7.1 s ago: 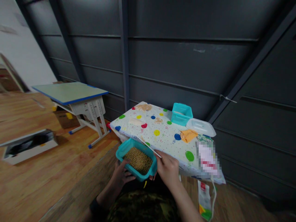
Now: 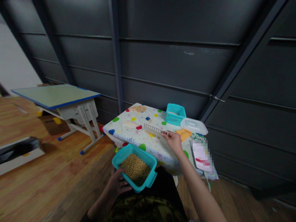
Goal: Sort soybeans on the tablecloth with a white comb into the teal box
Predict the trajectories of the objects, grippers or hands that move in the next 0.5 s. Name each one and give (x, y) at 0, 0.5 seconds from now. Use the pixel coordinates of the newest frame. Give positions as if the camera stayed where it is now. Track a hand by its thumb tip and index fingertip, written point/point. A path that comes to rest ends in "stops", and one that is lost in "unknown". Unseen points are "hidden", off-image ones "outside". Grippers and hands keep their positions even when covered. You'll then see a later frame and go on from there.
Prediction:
white slotted comb scraper: (155, 130) (160, 135)
right hand: (162, 132)/(165, 140) (168, 138)/(167, 141)

